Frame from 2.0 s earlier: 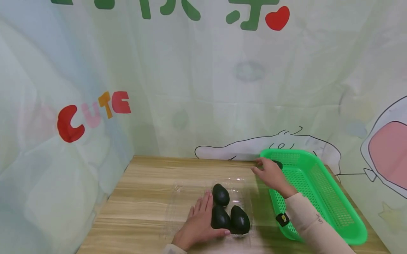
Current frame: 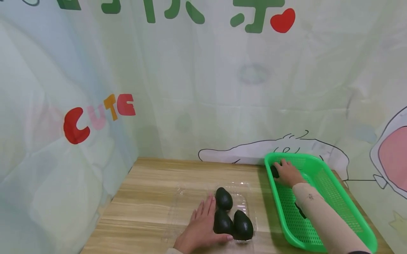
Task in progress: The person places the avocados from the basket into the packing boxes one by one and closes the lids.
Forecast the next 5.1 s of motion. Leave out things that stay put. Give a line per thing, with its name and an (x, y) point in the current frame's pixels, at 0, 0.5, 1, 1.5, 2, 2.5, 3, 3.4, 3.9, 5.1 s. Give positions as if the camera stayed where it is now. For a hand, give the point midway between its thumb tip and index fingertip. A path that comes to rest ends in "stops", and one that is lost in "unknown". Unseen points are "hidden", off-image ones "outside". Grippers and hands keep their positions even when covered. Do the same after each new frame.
dark avocado: (277, 171) (276, 174) (278, 175) (286, 176) (292, 177) (290, 174) (265, 179) (249, 186) (244, 186) (239, 198)
right hand: (264, 171) (264, 172) (266, 173) (275, 174) (281, 174) (278, 173) (254, 177) (239, 184) (234, 184) (230, 190)

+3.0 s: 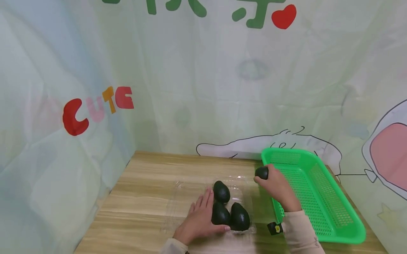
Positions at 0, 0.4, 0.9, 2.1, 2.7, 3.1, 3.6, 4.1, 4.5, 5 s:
dark avocado: (263, 173) (246, 180) (241, 180) (236, 192) (237, 194) stops
clear plastic clamshell box: (212, 206) (212, 206) (212, 206) (212, 206) (212, 206) (212, 206) (212, 206) (212, 206) (213, 203) (227, 202)
right hand: (251, 172) (237, 178) (232, 178) (228, 184) (230, 183) (234, 178) (239, 169) (234, 177) (232, 176) (235, 170)

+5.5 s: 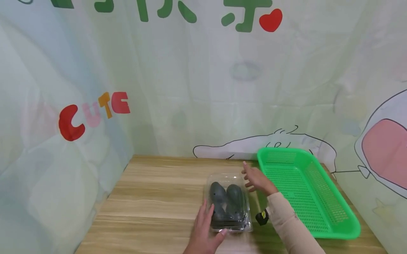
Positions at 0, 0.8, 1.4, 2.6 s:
right hand: (233, 167) (235, 181) (239, 186) (237, 233)

